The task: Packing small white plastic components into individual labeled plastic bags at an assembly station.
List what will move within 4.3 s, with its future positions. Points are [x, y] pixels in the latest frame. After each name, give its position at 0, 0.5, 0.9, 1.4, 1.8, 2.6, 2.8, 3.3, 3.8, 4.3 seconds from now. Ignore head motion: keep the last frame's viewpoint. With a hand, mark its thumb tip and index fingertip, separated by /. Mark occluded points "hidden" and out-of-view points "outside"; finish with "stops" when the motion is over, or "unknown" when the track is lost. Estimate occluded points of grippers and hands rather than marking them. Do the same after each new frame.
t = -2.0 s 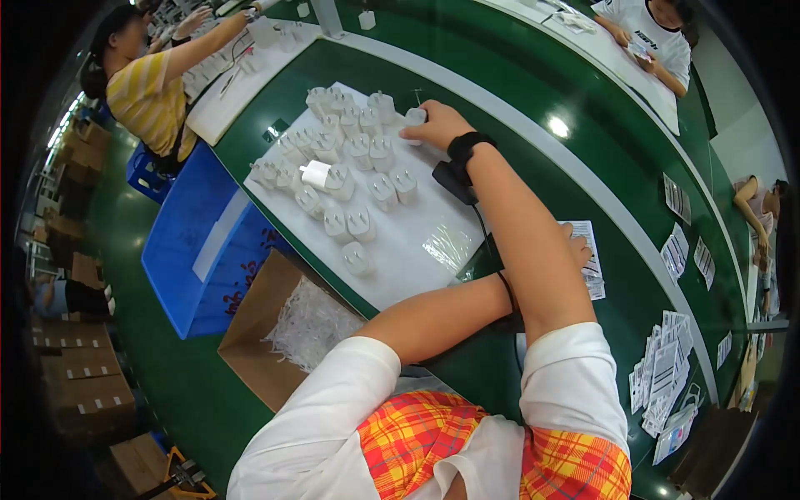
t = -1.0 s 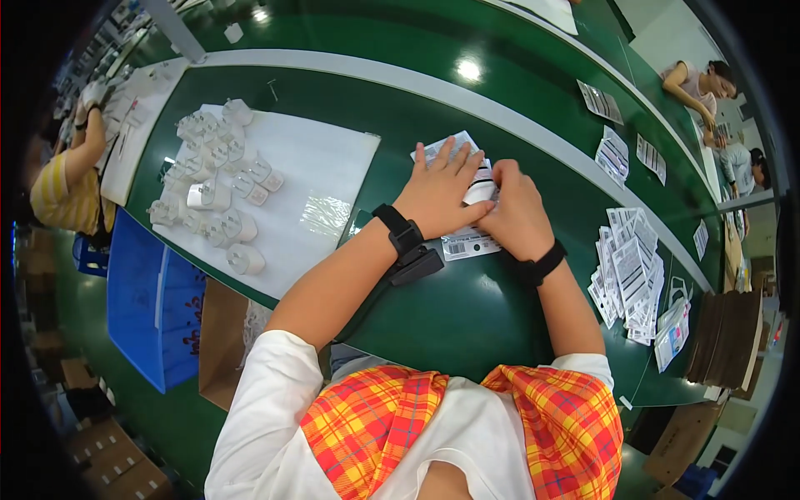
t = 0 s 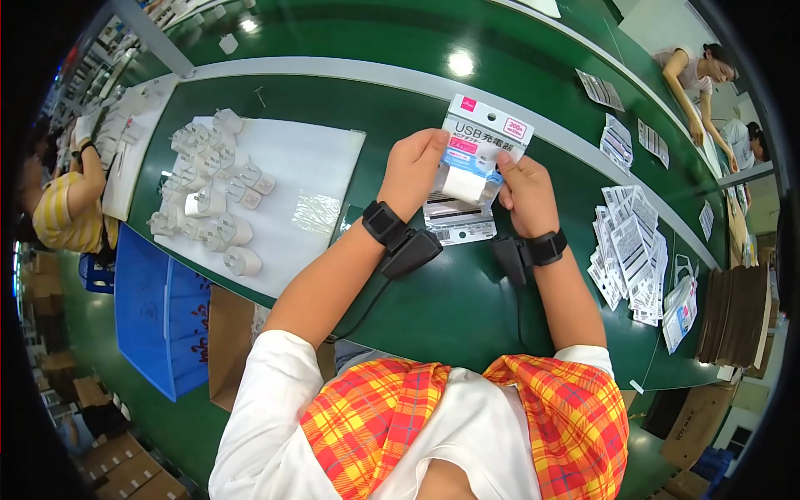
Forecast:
white USB charger: [259, 179] [259, 179] [259, 179] [259, 179] [259, 179] [259, 179] [259, 179] [259, 179] [259, 181] [477, 152]
labeled plastic bag: [481, 150] [475, 161] [475, 161] [480, 172] [474, 173] [529, 88] stops
labeled plastic bag: [459, 217] [459, 217] [459, 217] [459, 217] [459, 217] [445, 177] [452, 168] [445, 159] [439, 151] [446, 176]
left hand: [449, 139]/[454, 141] [456, 191]/[468, 182] [457, 194]/[473, 180] [460, 198]/[467, 179] [444, 195]/[450, 176] [438, 167]/[452, 151] [446, 173]/[459, 149] [473, 195]/[472, 154] [471, 181]/[471, 169] [457, 183]/[466, 157]
right hand: [497, 156]/[485, 168] [489, 205]/[478, 195] [479, 206]/[476, 206] [642, 394]/[644, 389] [566, 245]/[573, 211] [464, 198]/[457, 183] [473, 214]/[462, 204] [357, 191]/[328, 166] [265, 183]/[258, 162] [482, 170]/[483, 135]

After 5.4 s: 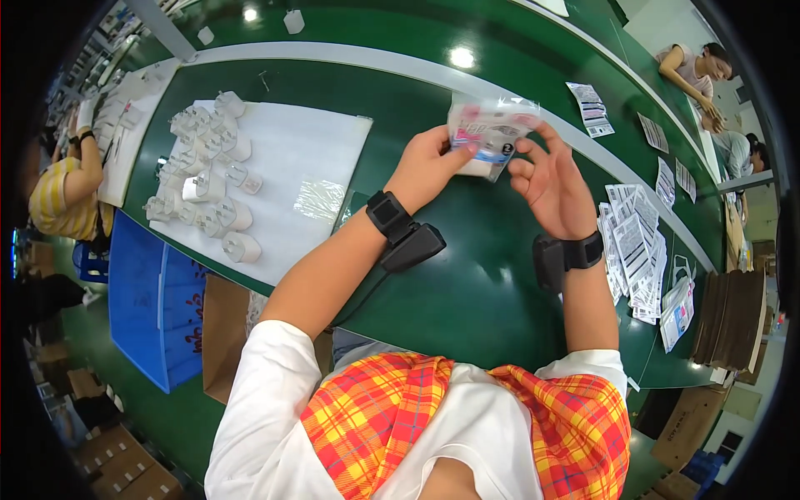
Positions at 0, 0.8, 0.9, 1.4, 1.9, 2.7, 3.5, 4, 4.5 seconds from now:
labeled plastic bag: [490, 135] [494, 164] [496, 163] [499, 164] [501, 167] [524, 102] [576, 79] stops
labeled plastic bag: hidden hidden hidden hidden hidden hidden [632, 222] [481, 155] [491, 166]
left hand: [475, 146]/[479, 141] [466, 177]/[478, 172] [467, 185]/[482, 177] [468, 184]/[484, 174] [472, 188]/[484, 165] [462, 166]/[473, 143] [452, 163]/[466, 141] [466, 161]/[475, 156] [483, 194]/[487, 153]
right hand: [547, 143]/[530, 133] [521, 184]/[516, 177] [503, 202]/[496, 192] [504, 219]/[505, 215] [602, 419]/[611, 413] [534, 108]/[541, 107] [627, 260]/[631, 251] [469, 198]/[466, 188] [502, 173]/[494, 156]

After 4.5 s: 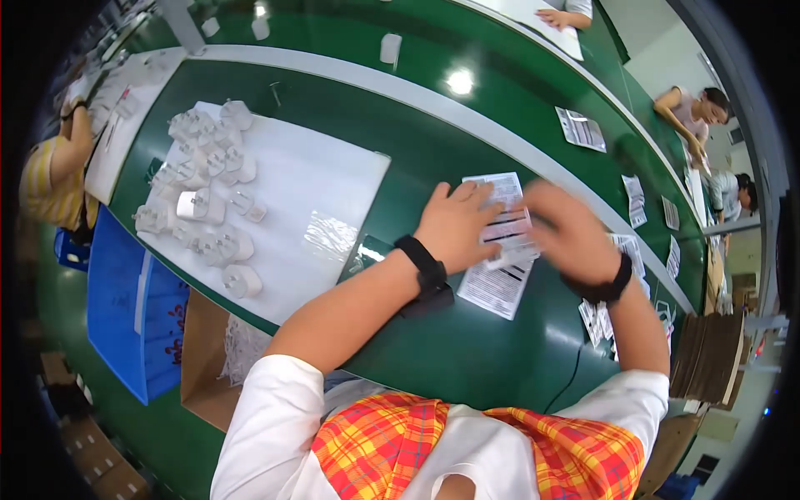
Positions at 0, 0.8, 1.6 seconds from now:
white USB charger: [390, 49] [520, 115] [498, 255]
labeled plastic bag: [502, 219] [483, 209] [468, 200]
left hand: [491, 246]/[500, 205] [470, 226]/[482, 206] [470, 216]/[476, 189]
right hand: [518, 235]/[512, 216] [533, 112]/[499, 90] [490, 261]/[506, 219]

